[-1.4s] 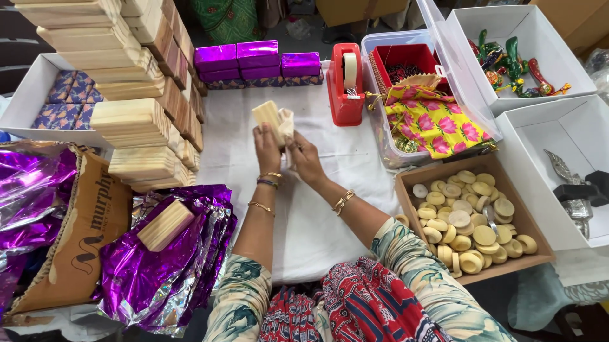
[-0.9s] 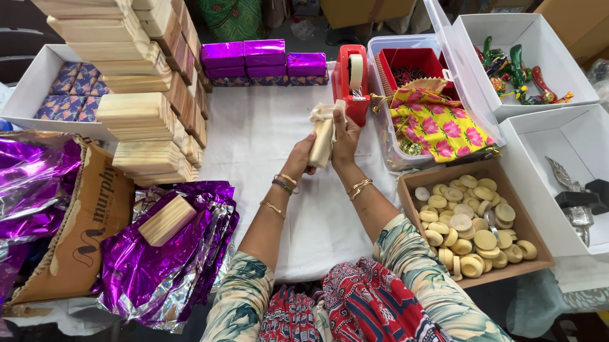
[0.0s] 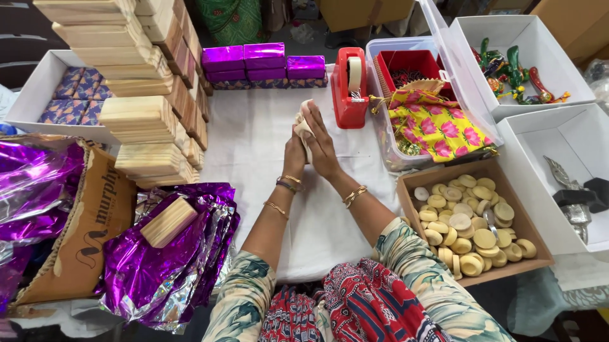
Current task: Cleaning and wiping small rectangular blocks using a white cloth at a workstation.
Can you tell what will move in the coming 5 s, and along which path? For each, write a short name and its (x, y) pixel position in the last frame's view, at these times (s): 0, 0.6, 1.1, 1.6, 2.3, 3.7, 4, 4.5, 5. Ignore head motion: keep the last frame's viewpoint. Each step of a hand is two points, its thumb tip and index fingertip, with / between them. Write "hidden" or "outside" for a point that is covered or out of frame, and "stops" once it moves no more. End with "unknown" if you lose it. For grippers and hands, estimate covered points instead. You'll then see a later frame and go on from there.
small pale wooden block: (304, 144) (312, 139) (304, 135) (298, 135) (307, 137) (293, 138) (300, 143) (301, 143) (308, 143)
small white wiping cloth: (302, 122) (313, 111) (309, 113) (307, 121) (309, 115) (309, 134) (310, 134) (311, 136) (321, 134)
left hand: (290, 127)/(303, 126) (297, 126)/(313, 136) (292, 125)/(310, 130) (280, 126)/(293, 126) (293, 127)/(300, 124) (302, 141)/(287, 124) (311, 146)/(301, 132) (311, 145)/(303, 133) (315, 145)/(308, 135)
right hand: (301, 134)/(300, 109) (313, 124)/(314, 103) (311, 123)/(309, 106) (307, 129)/(300, 123) (312, 126)/(303, 122) (311, 136)/(309, 128) (301, 141)/(299, 133) (307, 137)/(305, 132) (313, 134)/(314, 132)

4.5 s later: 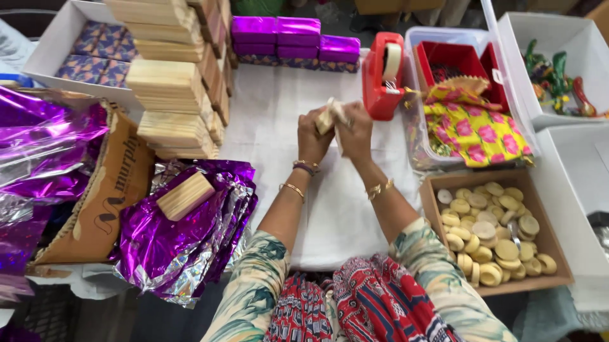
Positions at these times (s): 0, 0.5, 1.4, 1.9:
small pale wooden block: (324, 121) (331, 121) (325, 106) (326, 121)
small white wiping cloth: (338, 114) (347, 113) (367, 109) (342, 114)
left hand: (334, 124)/(327, 110) (337, 125)/(332, 113) (328, 116)/(311, 101) (331, 133)/(322, 119)
right hand: (333, 114)/(331, 109) (339, 112)/(340, 111) (372, 108)/(368, 94) (339, 114)/(337, 111)

